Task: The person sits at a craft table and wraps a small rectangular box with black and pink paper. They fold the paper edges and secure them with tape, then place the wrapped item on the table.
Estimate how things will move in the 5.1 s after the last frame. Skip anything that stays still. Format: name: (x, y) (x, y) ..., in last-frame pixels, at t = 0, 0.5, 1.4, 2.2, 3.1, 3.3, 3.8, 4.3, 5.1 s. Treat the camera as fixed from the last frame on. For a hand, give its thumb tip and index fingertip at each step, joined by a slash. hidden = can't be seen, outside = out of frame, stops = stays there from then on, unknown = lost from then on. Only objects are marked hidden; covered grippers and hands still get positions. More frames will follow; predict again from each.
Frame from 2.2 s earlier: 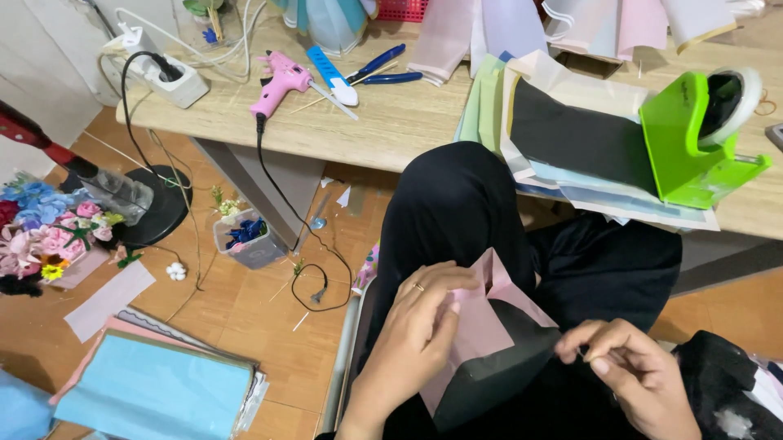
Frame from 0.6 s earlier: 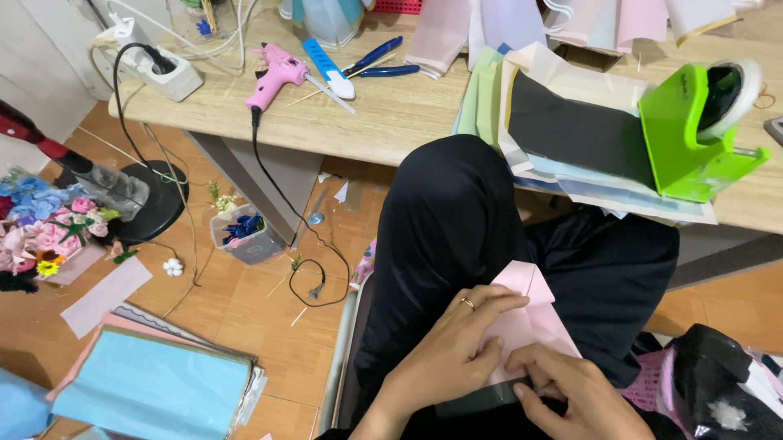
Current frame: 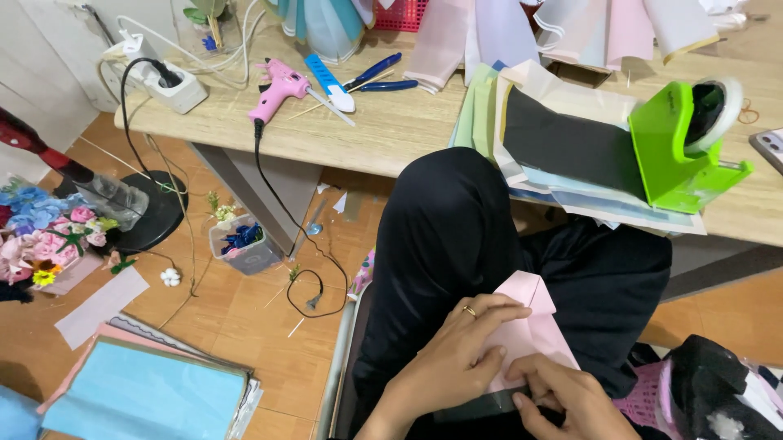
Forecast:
box wrapped in pink and black paper: (520, 347) (520, 349) (514, 343) (514, 341) (495, 366) (495, 365) (503, 359) (510, 353) (453, 386)
left hand: (496, 350)/(528, 315) (493, 350)/(529, 317) (485, 343)/(524, 316) (491, 339)/(526, 310) (504, 290)/(524, 308) (494, 291)/(517, 283) (505, 330)/(493, 264) (508, 309)/(515, 308) (468, 305)/(469, 313)
right hand: (515, 397)/(507, 382) (515, 400)/(505, 388) (504, 380)/(501, 383) (527, 374)/(530, 388) (594, 357)/(588, 377) (612, 343)/(610, 363) (590, 341)/(596, 347) (553, 316)/(560, 333) (531, 332)/(506, 324)

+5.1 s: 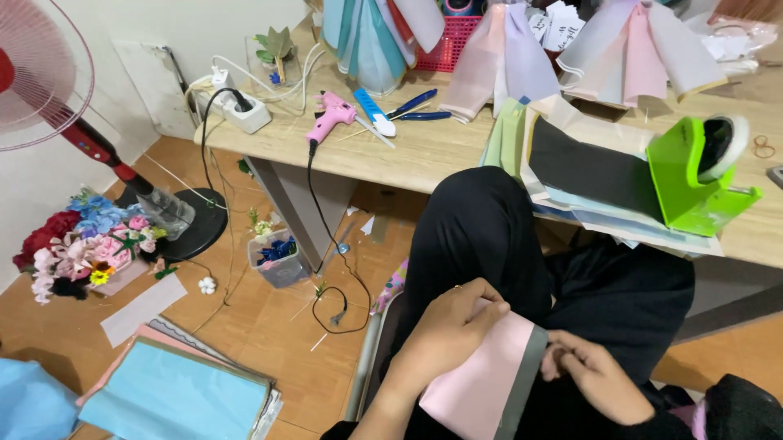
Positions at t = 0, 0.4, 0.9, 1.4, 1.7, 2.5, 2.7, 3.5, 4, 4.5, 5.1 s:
box wrapped in pink and black paper: (487, 376) (486, 388) (496, 371) (523, 361) (520, 363) (511, 361) (512, 361) (512, 356) (516, 360) (516, 361) (521, 344)
left hand: (502, 304)/(502, 314) (484, 316)/(480, 320) (503, 317)/(510, 310) (541, 326)/(555, 308) (530, 319)/(539, 320) (522, 316)/(520, 318) (524, 316)/(525, 318) (524, 316)/(517, 313) (525, 319)/(529, 308) (529, 317)/(530, 314) (512, 306)/(525, 304)
right hand: (559, 348)/(534, 340) (568, 352)/(573, 356) (596, 330)/(578, 325) (558, 322)/(558, 313) (538, 335)/(545, 313) (523, 328)/(521, 314) (524, 324)/(528, 313) (521, 323)/(521, 318) (536, 319)/(538, 298) (541, 322)/(524, 306) (780, 359)/outside

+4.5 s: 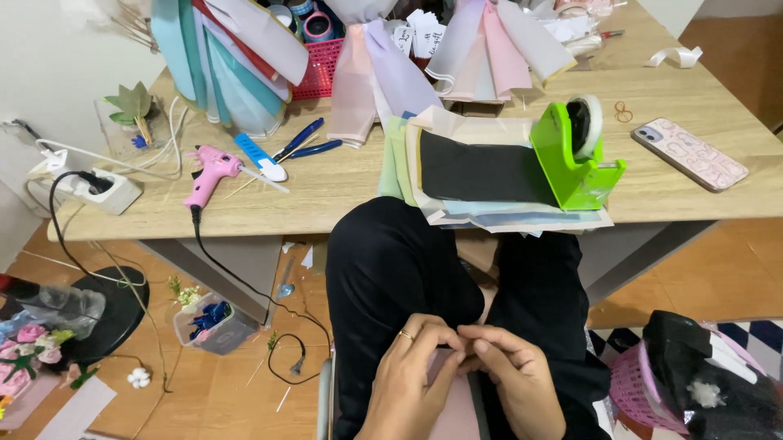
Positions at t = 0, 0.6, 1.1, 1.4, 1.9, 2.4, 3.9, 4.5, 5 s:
box wrapped in pink and black paper: (455, 406) (460, 377) (469, 381) (461, 406) (448, 406) (456, 404) (459, 411) stops
left hand: (458, 351)/(458, 348) (443, 339)/(455, 332) (449, 340)/(463, 333) (452, 341)/(457, 325) (425, 368)/(441, 371) (459, 383)/(467, 366) (470, 386)/(480, 373) stops
right hand: (477, 342)/(459, 328) (688, 311)/(694, 302) outside (705, 332)/(696, 325) (470, 429)/(456, 347) (481, 402)/(498, 372) (501, 378)/(498, 386) (505, 379)/(498, 371) (505, 378)/(503, 385)

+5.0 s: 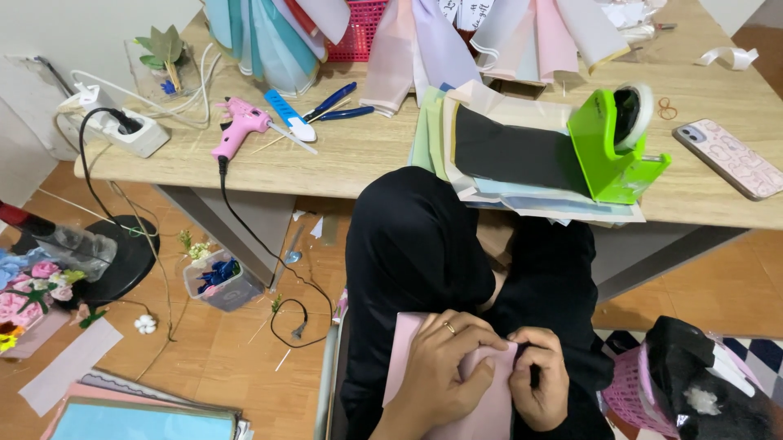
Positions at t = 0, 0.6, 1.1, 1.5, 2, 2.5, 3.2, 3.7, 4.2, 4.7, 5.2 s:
box wrapped in pink and black paper: (475, 384) (477, 389) (480, 386) (479, 384) (491, 356) (508, 349) (494, 360) stops
left hand: (492, 361)/(503, 350) (489, 361)/(504, 349) (494, 360)/(508, 350) (489, 362)/(501, 350) (463, 295)/(481, 288) (505, 282)/(521, 284) (491, 297)/(506, 300) (489, 300)/(505, 303) (486, 300)/(502, 303) stops
right hand: (520, 358)/(518, 365) (531, 361)/(518, 353) (522, 357)/(513, 355) (573, 352)/(562, 353) (597, 356)/(605, 371) (575, 380)/(560, 369) (541, 382)/(532, 387) (541, 386)/(525, 386) (542, 383)/(523, 387) (541, 380)/(519, 379) (537, 372)/(540, 383)

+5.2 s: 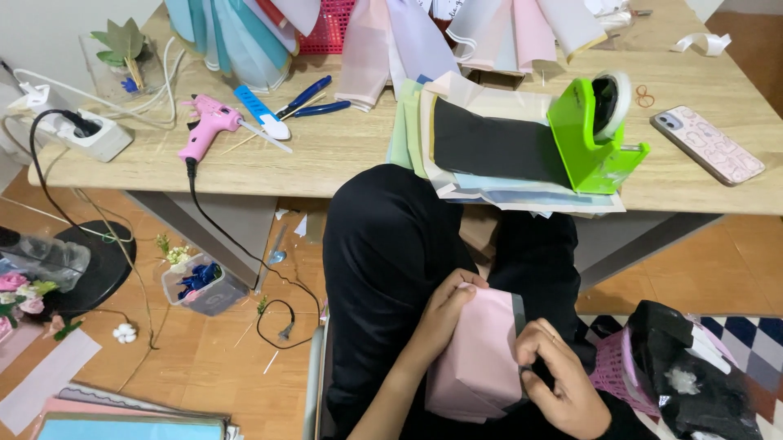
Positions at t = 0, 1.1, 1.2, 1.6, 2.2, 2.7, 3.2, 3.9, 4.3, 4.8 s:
right hand: (524, 362)/(527, 373) (532, 365)/(531, 380) (532, 365)/(532, 381) (530, 353)/(515, 350) (514, 355)/(499, 353) (515, 348)/(498, 340) (512, 353)/(496, 350) (523, 350)/(515, 362) (529, 351)/(521, 363) (541, 353)/(532, 365)

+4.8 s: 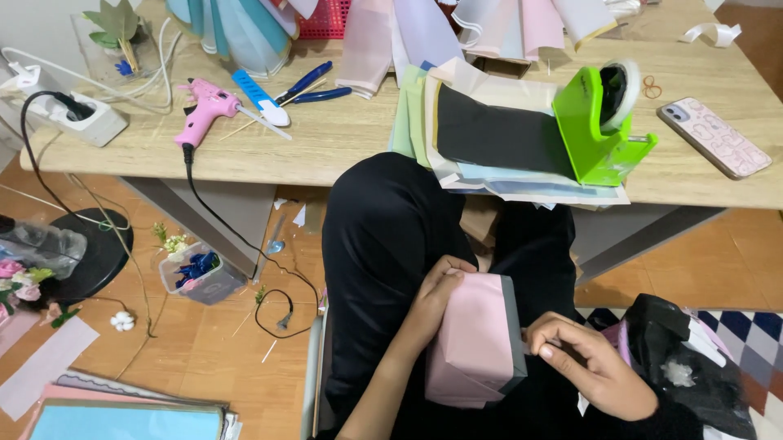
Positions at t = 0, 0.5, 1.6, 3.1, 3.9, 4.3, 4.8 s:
box wrapped in pink and black paper: (476, 339) (476, 339) (509, 380) stops
small piece of clear tape: (526, 336) (528, 345) (544, 324) (543, 325) (542, 312) (542, 317) (536, 313)
left hand: (459, 276)/(472, 277) (458, 276)/(472, 277) (549, 331)/(542, 327) (549, 331)/(540, 331) (535, 319)/(534, 324) stops
right hand: (542, 347)/(533, 358) (546, 347)/(533, 356) (574, 329)/(551, 324) (542, 338)/(546, 324) (554, 314)/(538, 307) (547, 323)/(545, 311) (560, 327)/(540, 313)

